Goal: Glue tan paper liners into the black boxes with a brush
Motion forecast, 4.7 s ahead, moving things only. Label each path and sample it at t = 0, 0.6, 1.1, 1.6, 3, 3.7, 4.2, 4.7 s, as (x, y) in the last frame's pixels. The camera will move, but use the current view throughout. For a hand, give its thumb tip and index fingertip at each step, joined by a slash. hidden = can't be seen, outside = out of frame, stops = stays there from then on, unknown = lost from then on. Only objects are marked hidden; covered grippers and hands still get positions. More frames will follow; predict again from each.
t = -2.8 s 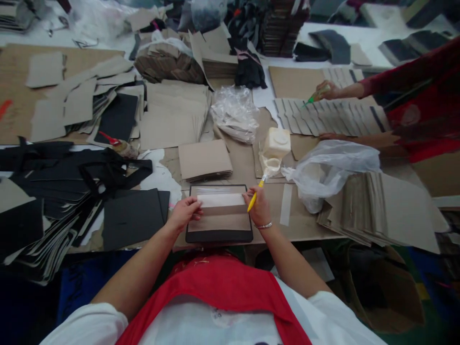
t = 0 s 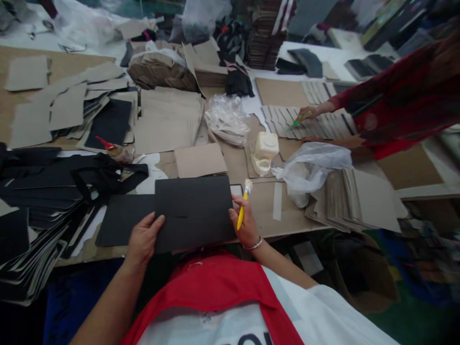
yellow-handled glue brush: (244, 205) (277, 189) (278, 180) (275, 165) (194, 159) (226, 140) (246, 149) hidden
black panel: (194, 212) (214, 213) (216, 215) stops
tan paper liner: (200, 160) (200, 160) (200, 160) (200, 160) (200, 160) (200, 160) (200, 160) (177, 136)
left hand: (161, 216)/(160, 211) (196, 216)/(191, 209) (197, 218)/(192, 208) unknown
right hand: (230, 211)/(233, 200) (272, 188)/(269, 185) (276, 175)/(271, 176) (273, 163)/(270, 165) (191, 156)/(192, 161) (221, 138)/(221, 143) (240, 145)/(239, 147) unknown

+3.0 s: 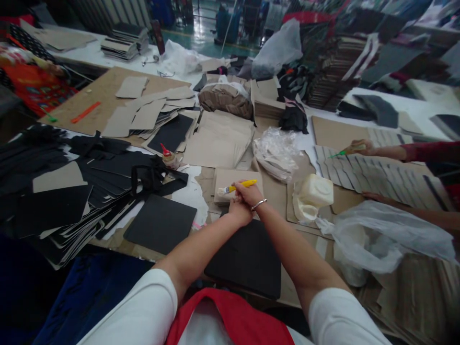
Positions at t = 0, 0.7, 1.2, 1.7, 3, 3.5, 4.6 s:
yellow-handled glue brush: (237, 187) (274, 175) (298, 194) hidden (294, 256) (292, 256) (291, 250)
tan paper liner: (238, 180) (238, 180) (239, 185) (229, 161) (246, 245) stops
left hand: (256, 211)/(251, 202) (249, 203)/(247, 196) (247, 202)/(246, 197) (223, 176)/(222, 175) (214, 256)/(209, 266) (217, 258)/(210, 267) (213, 255)/(207, 254)
right hand: (236, 183)/(235, 189) (270, 172)/(268, 176) (294, 188)/(289, 188) unknown

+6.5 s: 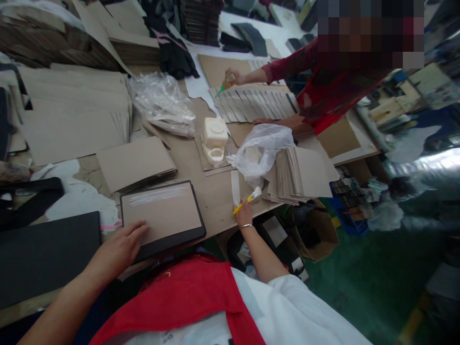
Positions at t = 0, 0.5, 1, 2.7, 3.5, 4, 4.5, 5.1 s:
yellow-handled glue brush: (247, 201) (229, 208) (210, 193) (188, 190) (197, 193) (186, 204) (204, 200) (177, 161)
white paper strip: (236, 189) (213, 215) (188, 206) (166, 192) (166, 192) (166, 192) hidden hidden
black panel: (47, 257) (47, 257) (47, 257) (47, 257) (54, 249) (61, 243) (162, 217) (165, 217)
left hand: (138, 241)/(149, 229) (202, 225)/(209, 209) (182, 212)/(178, 216) (112, 224)/(102, 210) unknown
right hand: (238, 206)/(241, 200) (219, 217)/(218, 214) (194, 202)/(203, 195) (182, 201)/(179, 196) (184, 202)/(190, 192) (171, 216)/(174, 203) (192, 208)/(194, 200) (172, 157)/(170, 155)

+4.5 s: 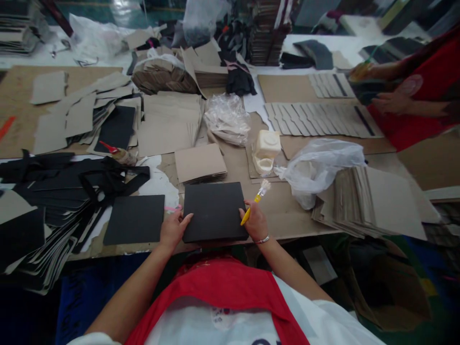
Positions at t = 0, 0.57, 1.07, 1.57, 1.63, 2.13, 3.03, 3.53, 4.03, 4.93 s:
yellow-handled glue brush: (254, 204) (242, 165) (189, 156) (224, 138) (226, 140) (240, 150) (233, 159) (253, 202) stops
tan paper liner: (201, 162) (201, 162) (201, 162) (201, 162) (201, 162) (201, 160) (187, 149) (215, 206) stops
left hand: (191, 214)/(186, 220) (206, 189)/(204, 182) (214, 174)/(208, 171) (212, 173)/(208, 168) (210, 172)/(209, 167) (208, 174)/(208, 167) (174, 167)/(170, 164) (186, 217)/(186, 225) stops
right hand: (242, 209)/(244, 202) (240, 161)/(236, 159) (185, 156)/(186, 159) (220, 137)/(219, 141) (222, 140)/(221, 144) (234, 147)/(233, 149) (221, 159)/(226, 157) (244, 205)/(246, 204) stops

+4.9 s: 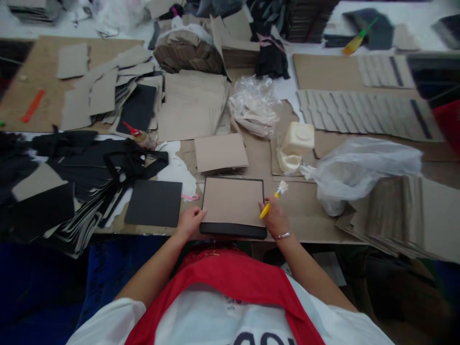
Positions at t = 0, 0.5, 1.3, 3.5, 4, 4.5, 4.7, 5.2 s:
yellow-handled glue brush: (272, 201) (269, 201) (288, 193) (386, 216) (389, 221) (384, 225) (382, 226) (399, 246)
left hand: (204, 210)/(199, 221) (203, 210)/(197, 221) (212, 212)/(211, 210) (348, 183)/(340, 179) (344, 184)/(335, 178) (353, 179)/(343, 177) (353, 178)/(352, 178) (326, 210)/(319, 206)
right hand: (259, 204)/(262, 201) (258, 203)/(262, 200) (277, 194)/(281, 187) (371, 217)/(372, 209) (377, 222)/(375, 214) (373, 225)/(370, 217) (371, 226)/(369, 219) (372, 241)/(383, 238)

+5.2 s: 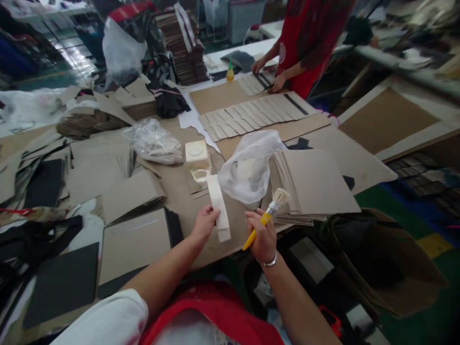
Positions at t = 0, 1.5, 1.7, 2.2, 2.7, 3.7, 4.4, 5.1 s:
yellow-handled glue brush: (263, 221) (211, 222) (208, 222) (200, 229) (157, 219) (155, 210) (158, 208) (155, 214)
bunch of white paper strips: (218, 206) (171, 235) (183, 227) (167, 221) stops
white paper strip: hidden hidden hidden (189, 218) (136, 240) (125, 223) (128, 222) (123, 224)
left hand: (221, 209)/(221, 207) (169, 243)/(178, 234) (164, 246)/(174, 236) (129, 259)/(142, 245) (134, 246)/(141, 248) (100, 230)/(101, 238) (104, 229)/(104, 237) (102, 245)/(102, 228)
right hand: (248, 225)/(245, 220) (205, 226)/(206, 222) (200, 229)/(200, 223) (196, 232)/(194, 228) (145, 224)/(157, 217) (145, 215)/(152, 206) (150, 214)/(154, 205) (150, 222)/(148, 217)

